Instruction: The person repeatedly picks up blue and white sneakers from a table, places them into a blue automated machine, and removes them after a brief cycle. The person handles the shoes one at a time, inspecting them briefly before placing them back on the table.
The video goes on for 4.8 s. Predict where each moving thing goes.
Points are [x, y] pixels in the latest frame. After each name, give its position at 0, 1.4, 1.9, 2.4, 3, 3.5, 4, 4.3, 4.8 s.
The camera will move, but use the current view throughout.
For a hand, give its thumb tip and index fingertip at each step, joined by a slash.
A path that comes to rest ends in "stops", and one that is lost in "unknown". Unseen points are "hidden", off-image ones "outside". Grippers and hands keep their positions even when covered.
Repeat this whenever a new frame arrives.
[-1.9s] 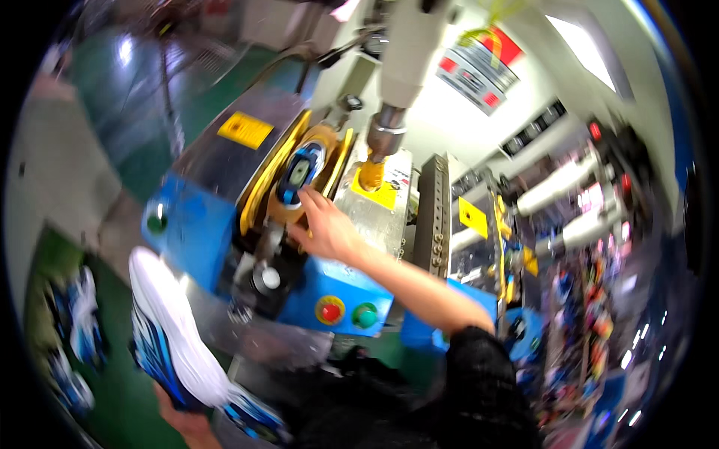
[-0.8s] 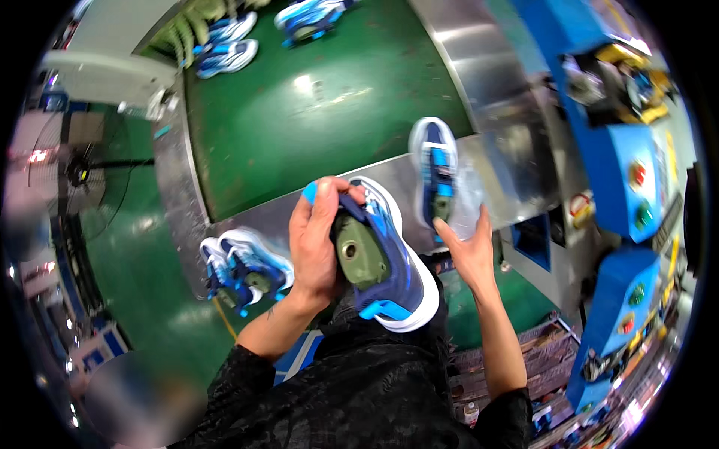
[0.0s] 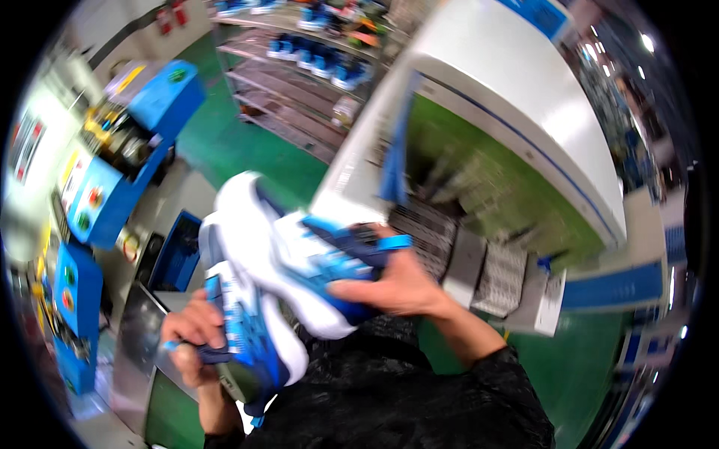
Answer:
blue and white sneaker: outside outside outside outside [121, 271] [204, 117] [166, 125] [127, 124] [125, 140]
blue and white sneaker: hidden hidden hidden hidden [87, 139] [119, 131] [90, 134] [93, 236] [123, 265]
left hand: [182, 350]/[194, 339] outside outside outside/[210, 438] [125, 272]/[120, 271] [130, 134]/[113, 141] [97, 148]/[98, 158] [108, 268]/[115, 279] [136, 293]/[136, 298]
right hand: [335, 293]/[344, 238] outside outside [193, 443]/outside [131, 255]/[124, 253] [218, 102]/[226, 105] [175, 107]/[182, 111] [117, 120]/[124, 121] [120, 141]/[121, 125]

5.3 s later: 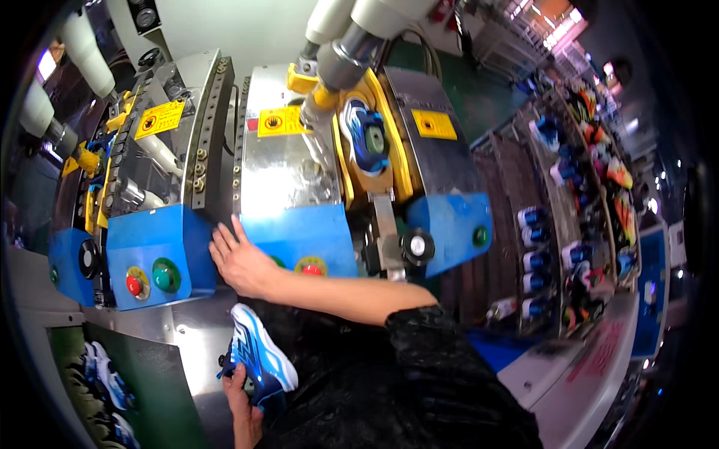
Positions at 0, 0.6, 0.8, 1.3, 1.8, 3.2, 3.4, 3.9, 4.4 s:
blue and white sneaker: [88, 194] [88, 194] [88, 194] hidden hidden [136, 158] [96, 185] [101, 347] [99, 327]
blue and white sneaker: [258, 357] [197, 388] [187, 370] [192, 380] stops
blue and white sneaker: [112, 387] [112, 387] [112, 387] [111, 375] [142, 424] [111, 267] [84, 234] [117, 167] [128, 158]
left hand: [241, 366]/[240, 355] [218, 380]/[200, 391] [215, 353]/[191, 360] [196, 440]/[190, 444] [180, 436]/[179, 442] [131, 145]/[122, 145] [84, 203]/[92, 203] [119, 383]/[124, 367] [117, 363]/[122, 347]
right hand: [226, 268]/[218, 246] [245, 397]/[236, 397] [215, 355]/[213, 352] [119, 369]/[132, 354] [156, 398]/[160, 395] [161, 302]/[176, 263] [127, 248]/[145, 237] [141, 143]/[155, 139] [150, 136]/[160, 127]

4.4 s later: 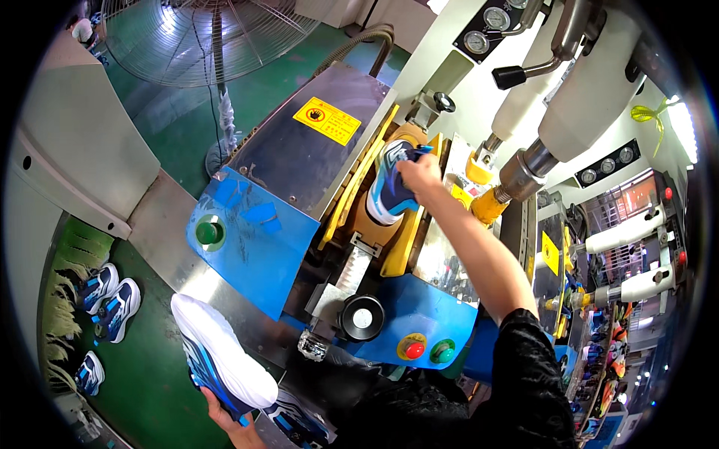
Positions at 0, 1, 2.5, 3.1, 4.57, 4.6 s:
blue and white sneaker: [221, 357] [291, 404] hidden hidden hidden hidden
blue and white sneaker: [298, 420] [298, 420] [290, 433] outside hidden hidden
blue and white sneaker: [394, 182] [432, 226] stops
left hand: [200, 388]/[208, 364] [263, 424]/[260, 398] unknown
right hand: [401, 164]/[412, 164] [419, 368]/[433, 335] [288, 421]/[284, 398] outside outside outside

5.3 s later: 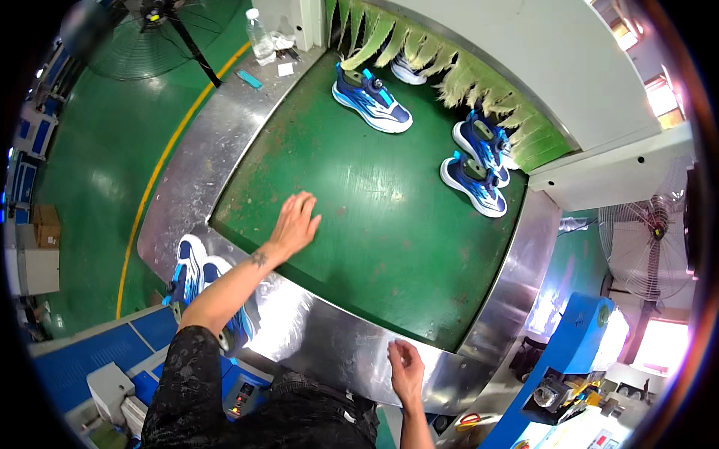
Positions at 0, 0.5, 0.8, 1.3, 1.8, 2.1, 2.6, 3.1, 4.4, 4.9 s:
blue and white sneaker: hidden hidden hidden outside outside outside outside [418, 425] [410, 315] [437, 332]
blue and white sneaker: [372, 101] [357, 102] [363, 202] [496, 338] outside outside outside outside hidden hidden
left hand: [317, 218]/[313, 199] [290, 185]/[291, 171] [299, 134]/[297, 122] [484, 283]/[483, 283] outside outside outside [420, 436]/[414, 419] [401, 335]/[405, 294] [371, 156]/[370, 133]
right hand: [392, 349]/[396, 342] [344, 113]/[369, 101] [367, 199]/[383, 200] [460, 395]/[490, 357] outside outside outside outside unknown

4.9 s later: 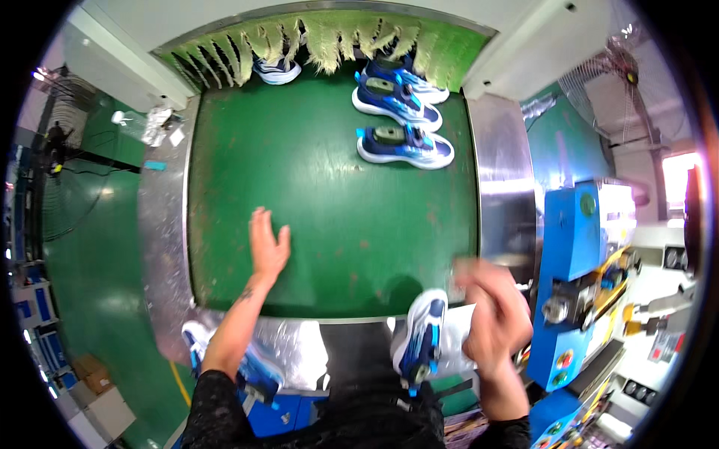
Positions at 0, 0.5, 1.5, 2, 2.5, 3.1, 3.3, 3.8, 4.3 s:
blue and white sneaker: [589, 178] [589, 178] [589, 178] [591, 255] [428, 178] [467, 225] [484, 287] [495, 419] [372, 394]
blue and white sneaker: [404, 147] [376, 214] [550, 408] [571, 377] [601, 277] [618, 291] [618, 291] [618, 291] hidden
left hand: [282, 229]/[267, 211] [265, 225]/[254, 210] [579, 349]/[586, 313] [623, 262]/[616, 253] [468, 187]/[455, 183] [516, 295]/[505, 260] [512, 339]/[512, 316] outside/[533, 440] [371, 393]/[379, 392]
right hand: [463, 292]/[464, 276] [379, 227]/[403, 201] [527, 433]/[534, 417] [561, 404]/[561, 392] [612, 272]/[614, 282] [602, 300]/[620, 289] [536, 388]/[564, 374] [518, 437]/[498, 418] [413, 345]/[444, 326]

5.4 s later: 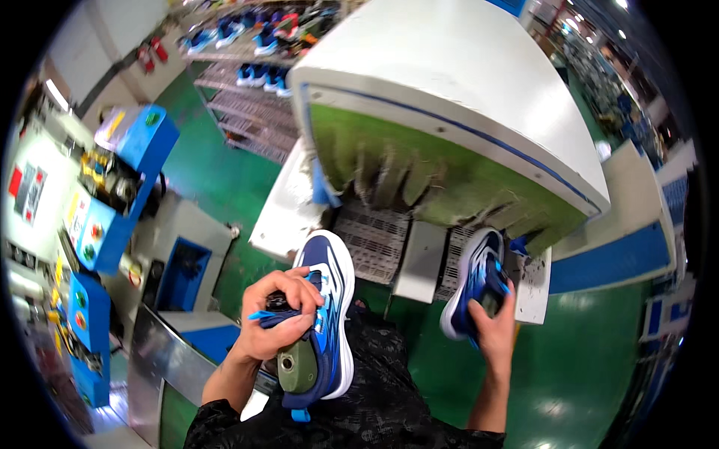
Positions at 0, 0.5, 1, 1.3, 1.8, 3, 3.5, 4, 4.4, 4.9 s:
blue and white sneaker: [475, 286] [506, 235] hidden hidden hidden hidden hidden hidden hidden hidden
blue and white sneaker: [317, 320] [397, 206] hidden hidden hidden hidden hidden hidden hidden hidden
blue and white sneaker: outside outside outside outside outside [348, 220] [355, 231] [375, 240] [377, 246] [360, 241]
blue and white sneaker: outside outside outside outside outside [470, 236] [481, 265] [485, 261] [483, 259] [459, 264]
left hand: [308, 320]/[293, 302] [393, 223]/[398, 195] [212, 388]/[203, 380] outside outside [351, 247]/[337, 213] [349, 219]/[351, 179] [393, 195]/[392, 188] [401, 197]/[396, 193] [297, 329]/[304, 320]
right hand: [475, 304]/[506, 278] [466, 268]/[473, 251] [180, 381]/[175, 378] [266, 430]/[245, 425] outside [456, 262]/[494, 243] [477, 249]/[497, 219] [512, 222]/[510, 210] [513, 216]/[507, 211] [269, 405]/[256, 402]

